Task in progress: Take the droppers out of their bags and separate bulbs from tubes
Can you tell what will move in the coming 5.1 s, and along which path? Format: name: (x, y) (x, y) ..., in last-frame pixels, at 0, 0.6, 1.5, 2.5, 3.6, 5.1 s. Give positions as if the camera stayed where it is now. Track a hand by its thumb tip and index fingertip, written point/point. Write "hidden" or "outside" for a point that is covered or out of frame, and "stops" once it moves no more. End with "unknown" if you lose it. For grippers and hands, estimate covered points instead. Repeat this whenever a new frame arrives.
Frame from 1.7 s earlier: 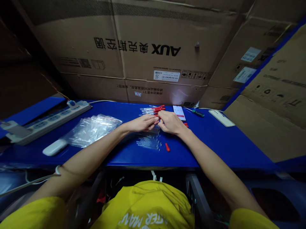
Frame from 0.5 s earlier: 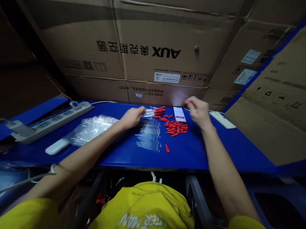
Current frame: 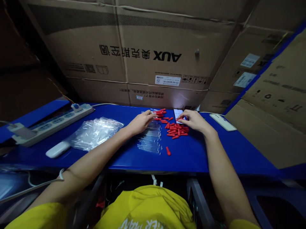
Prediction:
red rubber bulb: (178, 120) (187, 125) hidden hidden hidden hidden
dropper with red bulb: hidden hidden (157, 118) (156, 112) (163, 116) (158, 122)
left hand: (154, 119)/(158, 118) (151, 122)/(153, 122) (150, 117)/(153, 118) (155, 114)/(157, 111) (163, 117)/(158, 125) (161, 125)/(160, 122)
right hand: (178, 120)/(177, 121) (187, 127)/(187, 127) (165, 121)/(165, 120) (158, 116)/(159, 110) (171, 100)/(166, 111) (171, 106)/(172, 106)

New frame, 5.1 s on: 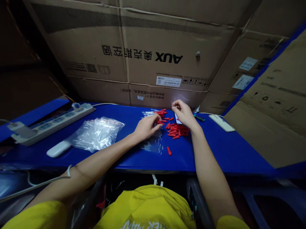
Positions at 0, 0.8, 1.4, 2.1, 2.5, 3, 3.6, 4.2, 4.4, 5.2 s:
red rubber bulb: hidden hidden hidden hidden hidden (161, 119) (159, 113) (157, 113) (157, 112) (179, 103)
clear glass tube: hidden hidden hidden hidden hidden (152, 118) (153, 113) (153, 114) (154, 113) (142, 107)
left hand: (162, 125)/(161, 123) (160, 122)/(158, 116) (148, 111)/(152, 113) (142, 107)/(144, 110) (147, 115)/(148, 114) (147, 115)/(149, 115) (157, 116)/(158, 109) (155, 117)/(156, 120) (156, 115)/(156, 120) (143, 106)/(144, 111)
right hand: (172, 107)/(173, 107) (166, 122)/(164, 121) (172, 118)/(173, 119) (149, 129)/(147, 128) (166, 117)/(166, 116) (166, 120)/(164, 118) (159, 111)/(159, 105) (156, 112)/(158, 115) (158, 109)/(160, 113) (176, 102)/(179, 103)

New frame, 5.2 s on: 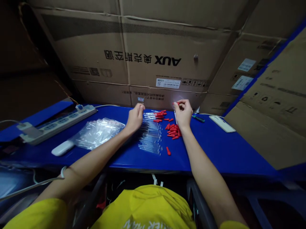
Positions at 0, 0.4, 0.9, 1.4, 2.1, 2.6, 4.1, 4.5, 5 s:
red rubber bulb: (178, 103) (171, 108) (167, 110) (168, 109) (170, 109) (171, 109) hidden hidden hidden
left hand: (143, 107)/(144, 111) (129, 104)/(129, 106) (132, 119)/(132, 114) (141, 125)/(140, 126) (156, 128)/(157, 128) (158, 127)/(159, 128) (154, 114)/(156, 112) (163, 115)/(163, 113) (166, 114)/(168, 108)
right hand: (175, 102)/(178, 104) (167, 107)/(167, 108) (164, 110)/(164, 111) (166, 109)/(165, 110) (168, 110)/(166, 111) (169, 110)/(168, 111) (185, 123)/(184, 122) (180, 123)/(178, 122) (174, 122)/(174, 117)

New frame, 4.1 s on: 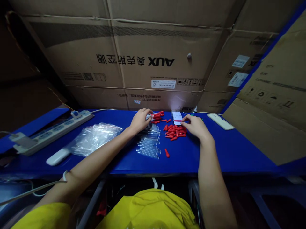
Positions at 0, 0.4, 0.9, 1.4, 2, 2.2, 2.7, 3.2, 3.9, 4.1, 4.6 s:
red rubber bulb: hidden (161, 114) (160, 117) (168, 123) (170, 122) (171, 121) (214, 115) (181, 126) hidden hidden hidden
clear glass tube: hidden hidden (154, 117) (162, 123) (165, 124) (165, 123) (152, 113) (150, 119) hidden hidden hidden
left hand: (152, 117)/(153, 115) (161, 116)/(161, 115) (163, 116)/(165, 110) (165, 126)/(163, 126) (170, 125)/(168, 130) (170, 124)/(166, 130) (154, 115)/(153, 120) (149, 120)/(153, 120) (152, 128)/(152, 128) (151, 130)/(153, 130) (152, 119)/(154, 117)
right hand: (183, 123)/(182, 123) (178, 125)/(175, 123) (171, 124)/(171, 119) (171, 125)/(171, 124) (172, 123)/(170, 123) (173, 121)/(172, 122) (207, 113)/(207, 114) (180, 126)/(180, 125) (182, 128)/(180, 125) (182, 127)/(181, 125) (164, 116)/(163, 114)

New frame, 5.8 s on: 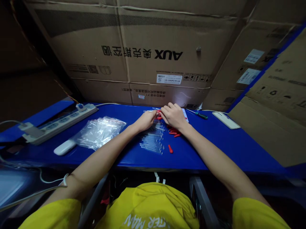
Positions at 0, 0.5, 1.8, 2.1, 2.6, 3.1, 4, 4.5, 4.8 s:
left hand: (158, 115)/(157, 119) (158, 113)/(155, 116) (155, 121)/(157, 122) (156, 122)/(157, 122) (154, 114)/(154, 116) (154, 115)/(154, 116) (157, 116)/(159, 116) stops
right hand: (160, 113)/(162, 114) (162, 110)/(163, 111) (171, 118)/(172, 119) (172, 114)/(170, 113) (169, 117)/(169, 117) (175, 110)/(172, 109) (161, 114)/(161, 112) (162, 113)/(164, 115) (162, 113)/(163, 116)

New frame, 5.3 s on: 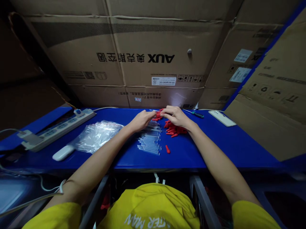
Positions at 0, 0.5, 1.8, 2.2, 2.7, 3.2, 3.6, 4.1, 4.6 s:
dropper with red bulb: hidden hidden hidden hidden (158, 113) (153, 108) (157, 111) (157, 113) (162, 112)
left hand: (155, 117)/(156, 120) (155, 114)/(154, 117) (152, 120)/(154, 120) (151, 124)/(152, 124) (150, 122)/(152, 122) (152, 110)/(154, 113) (157, 116)/(157, 120) (159, 117)/(159, 122) (163, 116)/(160, 124)
right hand: (161, 114)/(159, 118) (161, 110)/(160, 113) (168, 118)/(168, 118) (164, 117)/(163, 114) (163, 116)/(159, 114) (158, 112)/(157, 111) (157, 108)/(157, 109) (160, 104)/(158, 112) (168, 97)/(167, 109)

